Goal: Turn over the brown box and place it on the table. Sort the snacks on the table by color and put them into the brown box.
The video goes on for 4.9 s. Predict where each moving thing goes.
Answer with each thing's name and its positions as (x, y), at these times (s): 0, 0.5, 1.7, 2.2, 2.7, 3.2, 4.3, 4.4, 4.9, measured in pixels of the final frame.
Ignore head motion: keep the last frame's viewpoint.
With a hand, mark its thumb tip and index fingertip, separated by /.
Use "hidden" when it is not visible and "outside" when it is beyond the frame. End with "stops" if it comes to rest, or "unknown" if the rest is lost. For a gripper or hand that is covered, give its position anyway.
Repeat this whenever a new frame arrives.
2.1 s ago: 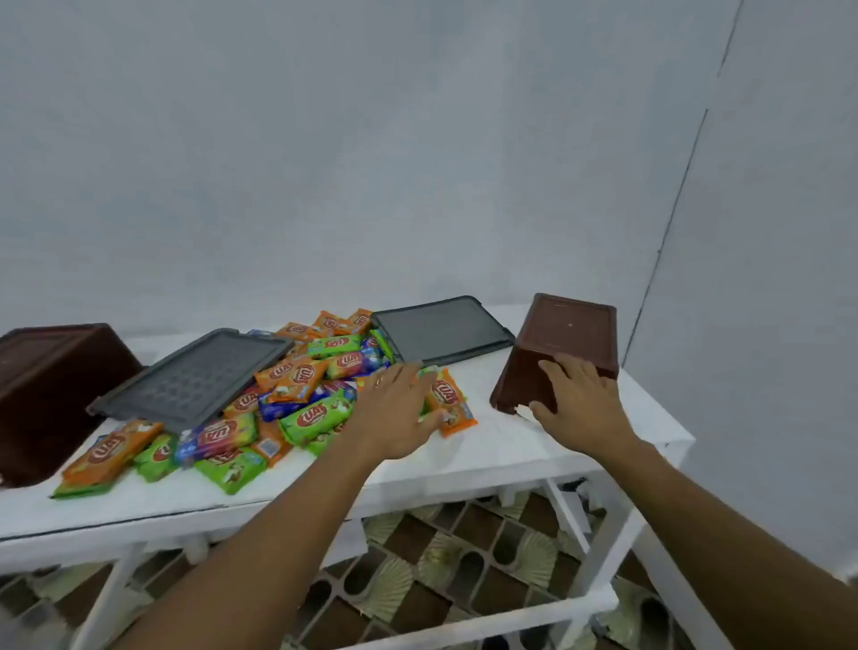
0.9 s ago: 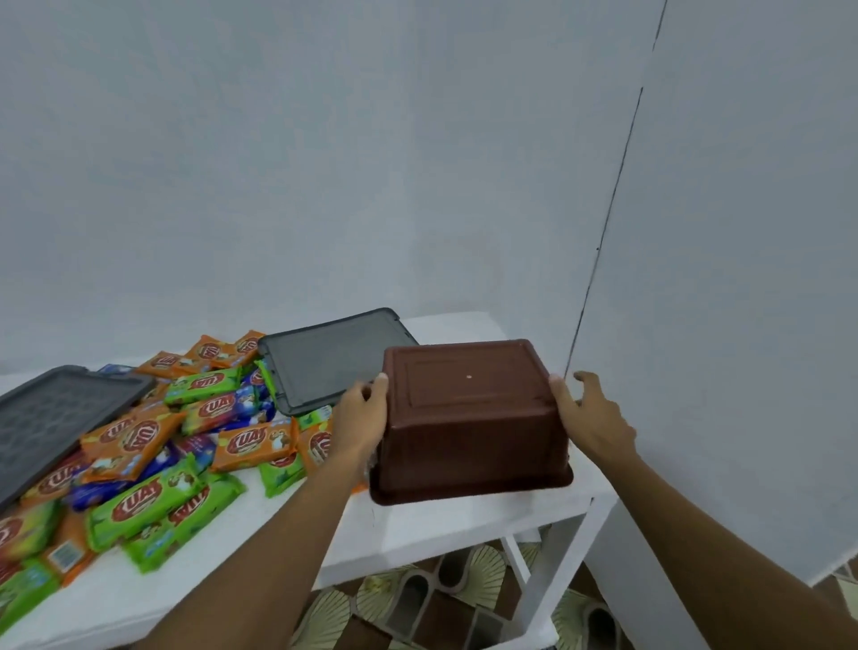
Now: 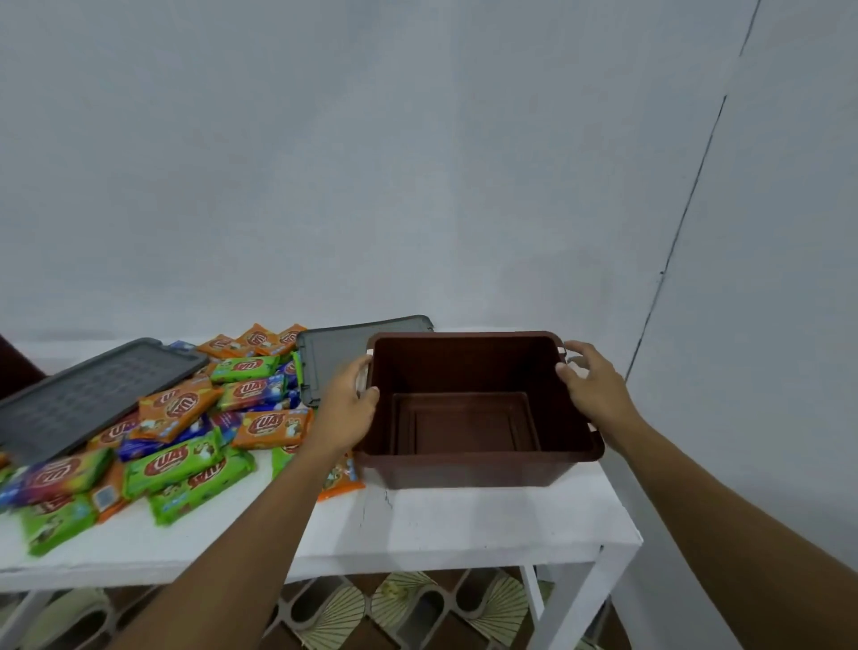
orange snack packet: (341, 476) (341, 476) (288, 340) (484, 394) (489, 429) (492, 422) (487, 418) stops
orange snack packet: (273, 428) hidden (243, 362) (399, 339) (433, 428) (437, 424) (430, 422) stops
green snack packet: (174, 462) (174, 462) (174, 462) (174, 462) (174, 462) (174, 462) (191, 455) (192, 453) (181, 428)
green snack packet: (284, 461) (284, 461) (284, 461) (284, 461) (284, 461) (284, 461) (284, 461) (286, 446) (271, 475)
left hand: (374, 384)/(373, 351) (303, 407)/(310, 386) (244, 384)/(242, 332) (397, 363)/(399, 312) (421, 442)/(426, 403) (419, 415)/(428, 403) (182, 486)/(208, 428) (184, 482)/(208, 425) (177, 457)/(196, 390)
right hand: (560, 362)/(563, 344) (462, 364)/(463, 347) (257, 360)/(297, 318) (475, 412)/(469, 375) (498, 443)/(475, 398) (502, 436)/(495, 405) (291, 446)/(280, 429) (281, 457)/(266, 430) (266, 491)/(247, 448)

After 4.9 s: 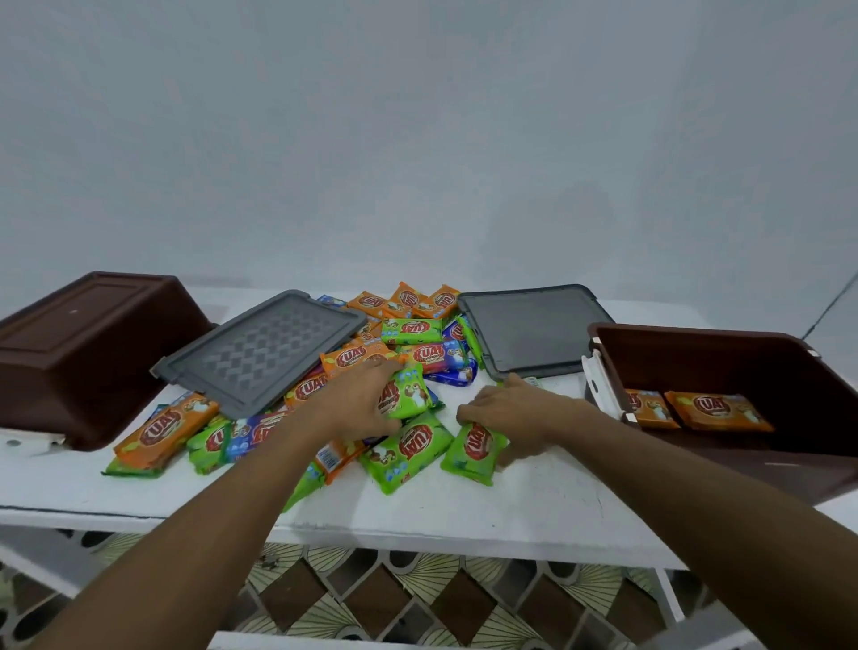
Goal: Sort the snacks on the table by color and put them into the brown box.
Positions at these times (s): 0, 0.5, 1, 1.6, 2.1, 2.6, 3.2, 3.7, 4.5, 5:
green snack packet: (401, 395) (510, 349) (679, 422) (692, 448) (668, 447) stops
green snack packet: (476, 449) (618, 317) (757, 439) (739, 454) (750, 455) stops
orange snack packet: (371, 372) (371, 372) (371, 372) (371, 372) (371, 372) (371, 372) (380, 375) (387, 347) (667, 383) (653, 406)
rainbow snack packet: (432, 357) (432, 357) (432, 357) (432, 357) (432, 357) (430, 356) (429, 356) (446, 337) (731, 398) (719, 408)
left hand: (403, 426)/(404, 355) (528, 369)/(500, 319) (692, 409)/(676, 409) (651, 431)/(664, 441) (667, 402)/(661, 393) (478, 395)/(469, 372) (382, 410)/(367, 342) (399, 349)/(383, 323) (670, 372)/(668, 356) (650, 402)/(654, 384)
right hand: (493, 469)/(460, 421) (616, 351)/(610, 305) (764, 428)/(738, 421) (773, 447)/(733, 450) (748, 402)/(700, 393) (591, 354)/(569, 357) (452, 373)/(437, 338) (458, 369)/(453, 325) (754, 419)/(725, 380) (742, 418)/(721, 382)

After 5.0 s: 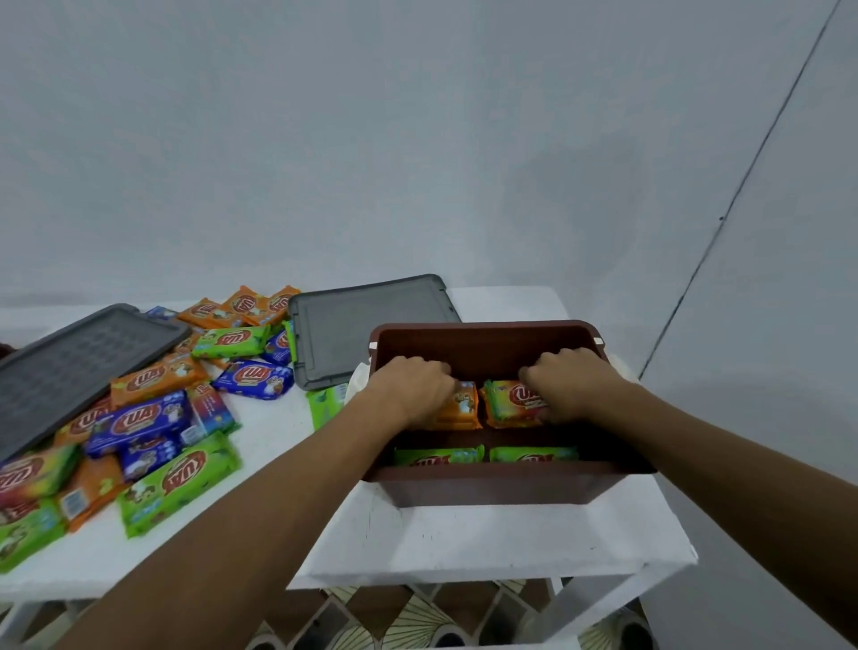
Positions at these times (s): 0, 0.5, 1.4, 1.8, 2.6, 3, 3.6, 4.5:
green snack packet: (180, 481) (180, 481) (189, 498) (156, 486) (332, 345) (438, 428) (451, 449) (435, 450)
green snack packet: (327, 405) (327, 405) (291, 436) (273, 426) (486, 344) (548, 412) (533, 448) hidden
left hand: (438, 403)/(453, 381) (378, 373)/(388, 353) (201, 524)/(211, 433) (199, 481)/(191, 433) (331, 332)/(316, 316) (444, 410)/(442, 395) (433, 440)/(457, 434) (223, 425)/(234, 385)
right hand: (533, 412)/(522, 373) (461, 368)/(449, 367) (279, 471)/(293, 420) (276, 465)/(269, 430) (473, 343)/(483, 340) (535, 379)/(538, 364) (558, 449)/(529, 439) (322, 365)/(314, 366)

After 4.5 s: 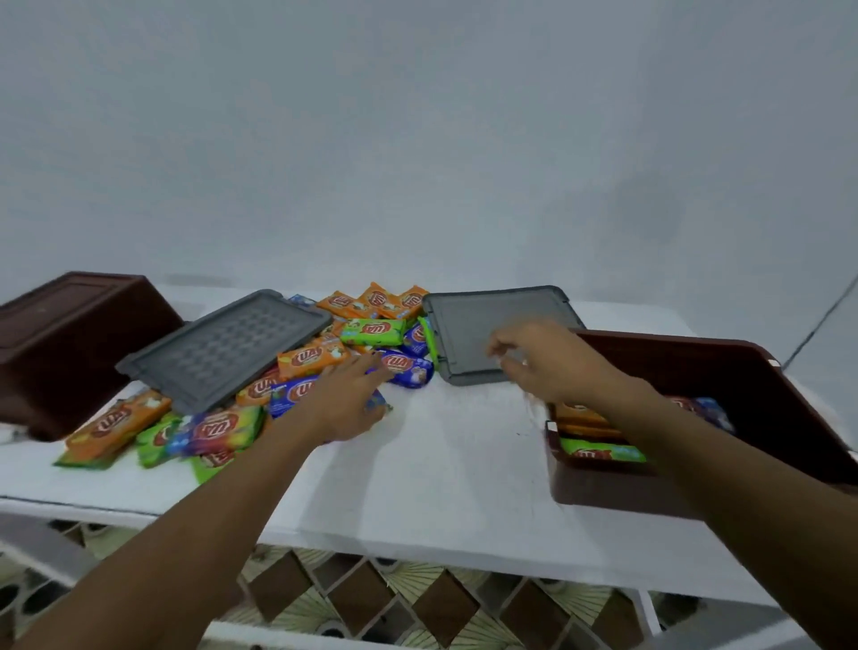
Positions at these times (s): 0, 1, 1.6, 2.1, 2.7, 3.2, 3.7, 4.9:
blue snack packet: (295, 393) (357, 359) (605, 360) (599, 399) (566, 398) stops
blue snack packet: (402, 367) (420, 347) (672, 382) (670, 404) stops
blue snack packet: (317, 420) (317, 420) (317, 420) (317, 420) (317, 420) (317, 420) (319, 415) (616, 399)
rainbow snack packet: (359, 395) (359, 395) (359, 395) (359, 395) (359, 395) (359, 395) (364, 401) (717, 447)
left hand: (388, 404)/(393, 369) (362, 388)/(355, 323) (609, 383)/(612, 329) (596, 412)/(604, 365) (564, 368)/(561, 366) (341, 415)/(341, 391) (326, 442)/(321, 383) (627, 386)/(612, 377)
right hand: (502, 357)/(491, 357) (416, 381)/(431, 325) (682, 406)/(665, 354) (688, 423)/(661, 379) (632, 395)/(624, 379) (404, 389)/(398, 377) (358, 433)/(376, 388) (739, 441)/(697, 426)

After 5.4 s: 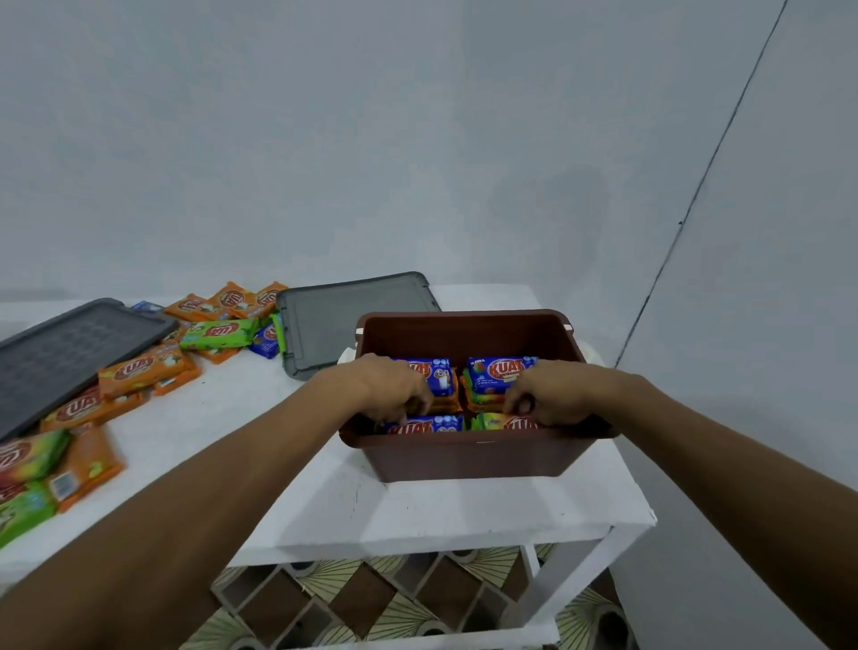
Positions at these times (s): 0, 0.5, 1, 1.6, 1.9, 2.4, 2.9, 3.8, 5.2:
blue snack packet: (425, 425) (375, 435) (364, 432) stops
rainbow snack packet: (507, 422) (466, 431) stops
rainbow snack packet: (27, 456) (27, 456) (27, 456) (27, 456) (37, 457) (77, 429) (78, 412) (117, 421) (452, 376)
orange snack packet: outside outside outside outside outside outside outside outside (390, 378)
orange snack packet: (79, 468) (79, 468) (79, 468) (79, 468) (68, 465) (137, 437) (149, 447) stops
left hand: (409, 419)/(425, 412) (357, 424)/(378, 419) (347, 402)/(373, 393) (64, 422)/(89, 406) (10, 486)/(51, 420) (65, 448)/(78, 384) (41, 384)/(4, 396) outside (387, 391)/(393, 354)
right hand: (524, 417)/(502, 410) (484, 428)/(462, 418) (436, 374)/(414, 379) (162, 392)/(158, 391) (40, 499)/(75, 433) (142, 426)/(165, 408) (60, 421)/(76, 391) (76, 460)/(111, 391) (456, 384)/(458, 360)

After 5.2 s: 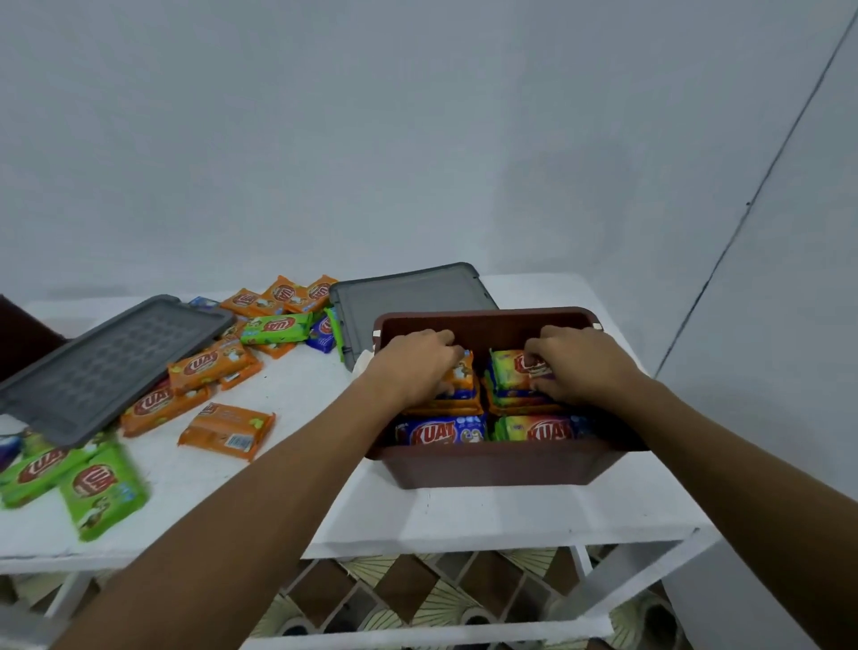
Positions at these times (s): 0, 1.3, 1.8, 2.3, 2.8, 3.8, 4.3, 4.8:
orange snack packet: (454, 374) (434, 369) stops
orange snack packet: (227, 430) (210, 432) (249, 418) (257, 353) (484, 370) (529, 425) (534, 424) (547, 424)
orange snack packet: (209, 363) (209, 363) (219, 360) (228, 351) (381, 343) (444, 428) (447, 427) (432, 428)
left hand: (455, 387)/(458, 349) (173, 419)/(186, 386) (203, 385)/(206, 354) (216, 387)/(219, 330) (381, 369)/(384, 305) (459, 414)/(445, 414) (464, 425)/(448, 425) (414, 357)/(410, 356)
right hand: (528, 380)/(527, 355) (220, 455)/(225, 412) (253, 398)/(254, 383) (255, 333)/(249, 338) (464, 396)/(469, 344) (533, 410)/(515, 408) (529, 415)/(514, 410) (487, 353)/(471, 359)

